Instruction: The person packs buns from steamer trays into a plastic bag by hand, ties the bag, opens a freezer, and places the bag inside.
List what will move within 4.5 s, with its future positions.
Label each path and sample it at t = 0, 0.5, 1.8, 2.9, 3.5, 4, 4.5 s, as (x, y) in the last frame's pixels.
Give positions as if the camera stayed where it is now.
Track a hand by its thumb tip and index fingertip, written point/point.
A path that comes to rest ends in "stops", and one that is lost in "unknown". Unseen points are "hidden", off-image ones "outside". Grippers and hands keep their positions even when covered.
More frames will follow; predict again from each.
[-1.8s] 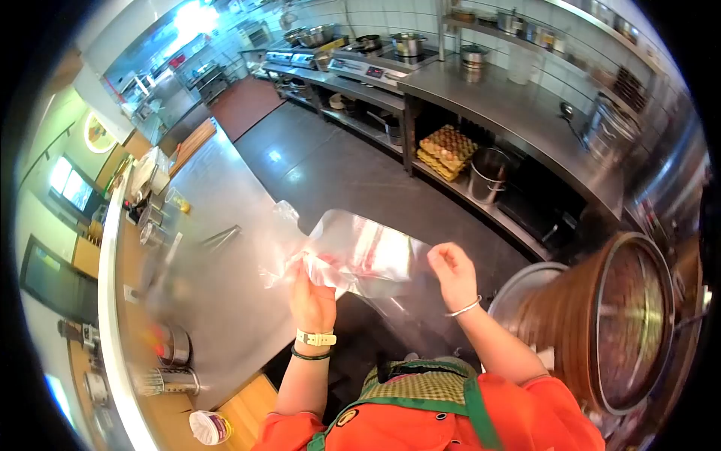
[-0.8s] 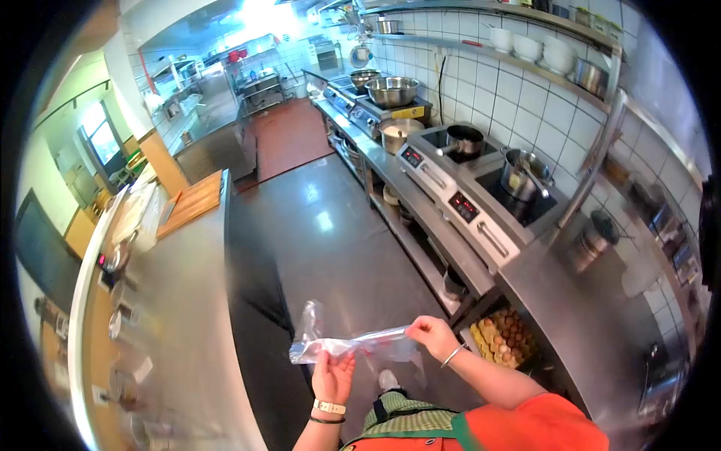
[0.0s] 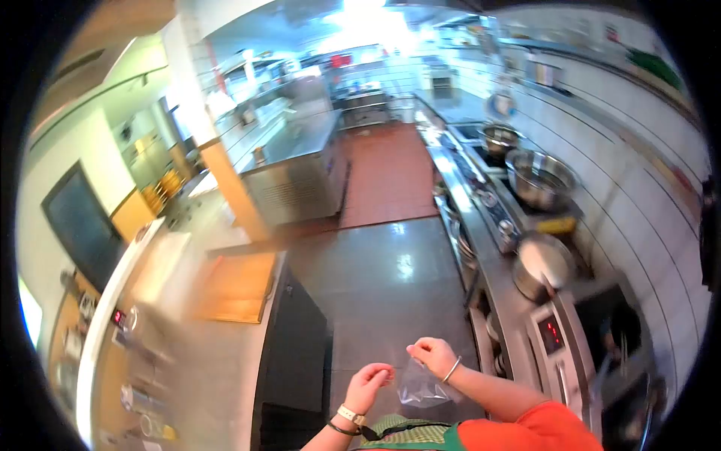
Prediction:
clear plastic bag with red print: (421, 386) (354, 241) (228, 189) (173, 225) (154, 232) (134, 221) (161, 232)
left hand: (381, 370)/(386, 367) (352, 225)/(356, 230) (220, 192)/(220, 193) (164, 231)/(163, 232) (149, 238)/(148, 239) (136, 216)/(136, 217) (153, 237)/(154, 236)
right hand: (408, 350)/(411, 357) (352, 228)/(359, 226) (232, 183)/(232, 183) (176, 216)/(175, 217) (169, 227)/(169, 229) (143, 211)/(142, 211) (171, 222)/(171, 223)

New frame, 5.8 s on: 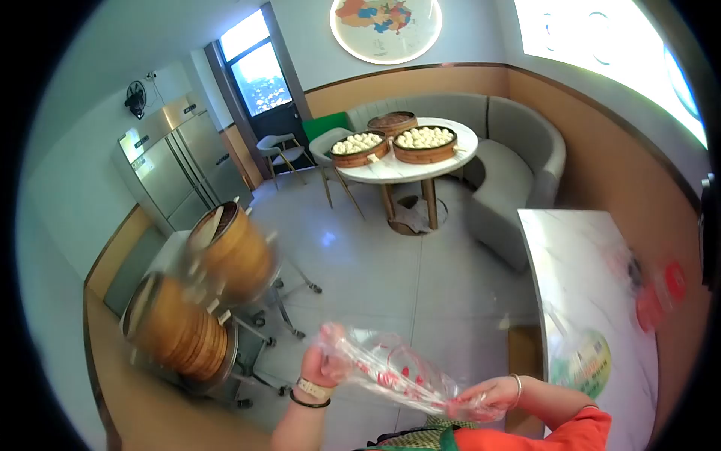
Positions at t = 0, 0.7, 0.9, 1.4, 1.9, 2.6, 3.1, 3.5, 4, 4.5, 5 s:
clear plastic bag with red print: (397, 375) (363, 186) (364, 165) (361, 142) (363, 146) (361, 143) (362, 142) (355, 133) (354, 132) (354, 137) (355, 139)
handful of white buns: hidden hidden hidden (359, 143) (359, 146) (358, 142) (358, 141) (353, 130) (353, 128) (354, 133) hidden
left hand: (315, 329)/(327, 345) (338, 196)/(334, 196) (344, 173)/(342, 166) (346, 145)/(346, 149) (354, 154)/(354, 148) (354, 149)/(356, 140) (358, 146)/(360, 141) (350, 131)/(355, 132) (343, 136)/(345, 136) (333, 137)/(336, 137) (340, 137)/(340, 138)
right hand: (471, 404)/(453, 407) (394, 190)/(400, 190) (389, 164)/(394, 167) (379, 141)/(382, 141) (369, 151)/(372, 145) (363, 147)/(367, 141) (361, 146)/(367, 141) (363, 130)/(359, 136) (367, 125)/(366, 127) (377, 130)/(380, 132) (372, 141)/(372, 137)

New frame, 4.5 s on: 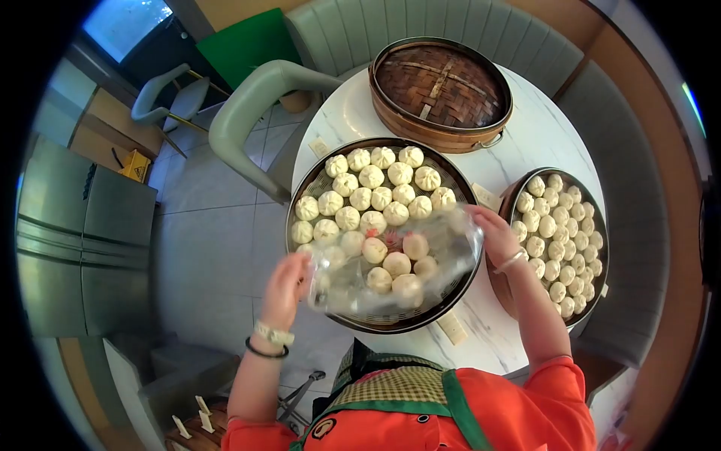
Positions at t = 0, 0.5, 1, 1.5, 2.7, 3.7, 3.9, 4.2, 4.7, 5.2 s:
clear plastic bag with red print: (392, 262) (393, 260) (395, 265) (376, 284) (371, 280) (363, 287) (377, 288) (398, 289) (378, 295) (367, 305)
handful of white buns: (439, 205) (436, 204) (429, 169) hidden hidden hidden hidden hidden hidden hidden
left hand: (305, 270)/(312, 258) (322, 238)/(318, 225) (328, 280)/(329, 241) (315, 320)/(304, 275) (309, 315)/(300, 268) (274, 311)/(271, 267) (278, 343)/(276, 286) (338, 403)/(348, 337) (346, 393)/(356, 344) (327, 372)/(333, 324)
right hand: (472, 218)/(468, 204) (434, 227)/(430, 197) (437, 197)/(428, 167) (387, 214)/(373, 186) (403, 190)/(402, 170) (415, 301)/(392, 254) (461, 294)/(428, 240) (473, 287)/(446, 246) (337, 274)/(308, 245) (334, 267)/(319, 243)

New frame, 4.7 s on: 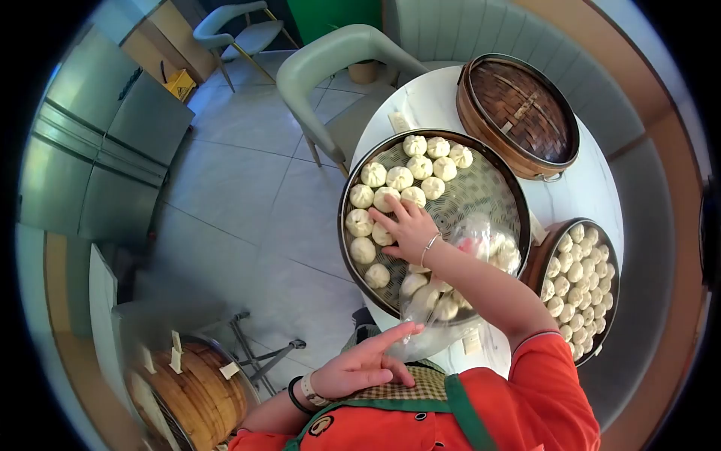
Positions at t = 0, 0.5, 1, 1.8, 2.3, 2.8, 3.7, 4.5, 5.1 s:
clear plastic bag with red print: (456, 282) (445, 289) (457, 289) (484, 265) (485, 285) (449, 293) (479, 293) (454, 277) (442, 273)
handful of white buns: (383, 223) (383, 220) (423, 264) (454, 242) hidden hidden hidden hidden hidden
handful of white buns: hidden hidden (435, 176) (435, 176) (435, 176) (435, 176) (435, 176) (435, 176) (437, 192)
left hand: (393, 377)/(414, 326) (381, 350)/(396, 300) (379, 337)/(378, 264) (404, 356)/(413, 274) (394, 376)/(417, 298) (398, 392)/(426, 342) (403, 388)/(427, 309) (362, 329)/(357, 246) (356, 314)/(350, 241)
right hand: (388, 250)/(371, 212) (386, 242)/(381, 213) (433, 293)/(425, 253) (424, 265)/(435, 232) (546, 267)/(547, 240) (380, 280)/(357, 256) (477, 214)/(477, 202) (447, 201)/(442, 168) (448, 216)/(425, 182)

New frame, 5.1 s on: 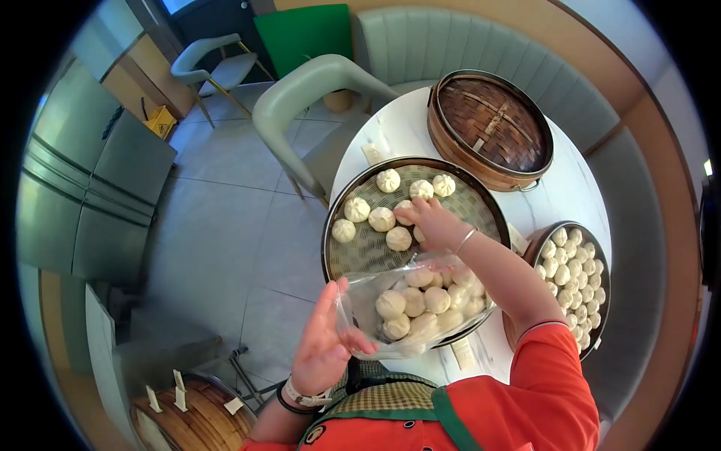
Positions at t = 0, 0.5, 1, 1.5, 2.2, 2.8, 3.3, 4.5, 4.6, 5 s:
clear plastic bag with red print: (419, 304) (426, 311) (431, 307) (423, 315) (434, 310) (394, 303) (395, 302) (388, 299) (399, 299) (426, 306)
handful of white buns: (415, 220) (447, 289) hidden hidden hidden hidden hidden hidden hidden hidden
pair of white buns: (433, 188) (433, 188) (434, 191) (440, 284) hidden hidden hidden hidden hidden hidden
handful of white buns: (350, 220) (350, 220) (350, 220) (350, 220) (350, 220) (350, 220) (350, 220) (405, 238) (380, 307) hidden
left hand: (343, 350)/(332, 283) (355, 357)/(347, 281) (351, 371)/(342, 298) (352, 364)/(347, 289) (345, 384)/(332, 303) (337, 386)/(333, 310) (324, 376)/(323, 299) (323, 351)/(320, 282) (321, 357)/(318, 280) (381, 325)/(367, 239)
right hand: (427, 242)/(402, 212) (490, 310)/(418, 266) (427, 208)/(425, 178) (459, 283)/(419, 259) (512, 323)/(495, 278) (393, 218)/(386, 193) (409, 242)/(389, 227) (418, 256)/(379, 232) (394, 326)/(373, 298) (482, 305)/(479, 268)

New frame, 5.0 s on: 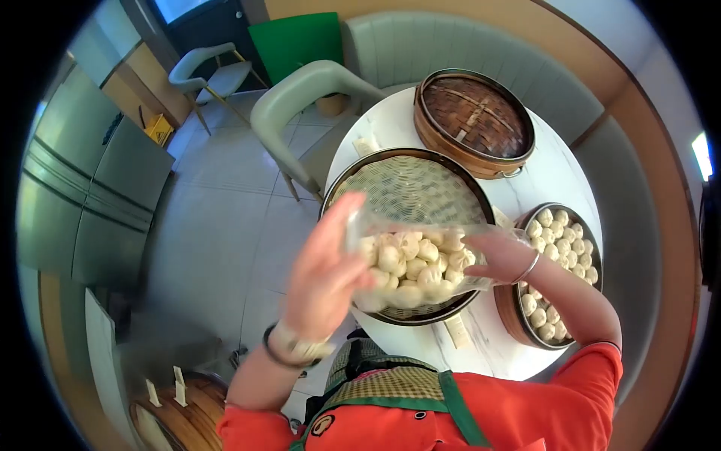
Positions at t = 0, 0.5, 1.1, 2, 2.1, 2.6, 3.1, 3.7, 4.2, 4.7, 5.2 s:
clear plastic bag with red print: (411, 265) (433, 239) (451, 257) (594, 394) (597, 392) (619, 373) (620, 367) (622, 399) (604, 390) (627, 369) (629, 368)
left hand: (365, 257)/(353, 194) (499, 277)/(508, 218) (341, 236)/(348, 178) (578, 420)/(577, 372) (585, 422)/(585, 376) (616, 406)/(602, 369) (618, 404)/(598, 370) (614, 428)/(610, 385) (624, 420)/(621, 380) (619, 405)/(607, 378) (620, 393)/(613, 361)
right hand: (468, 273)/(463, 239) (498, 252)/(501, 252) (541, 257)/(539, 251) (617, 380)/(618, 374) (620, 379)/(621, 374) (611, 314)/(607, 306) (606, 277)/(612, 264) (598, 327)/(588, 321) (610, 359)/(604, 361) (579, 296)/(576, 276) (584, 312)/(584, 293)

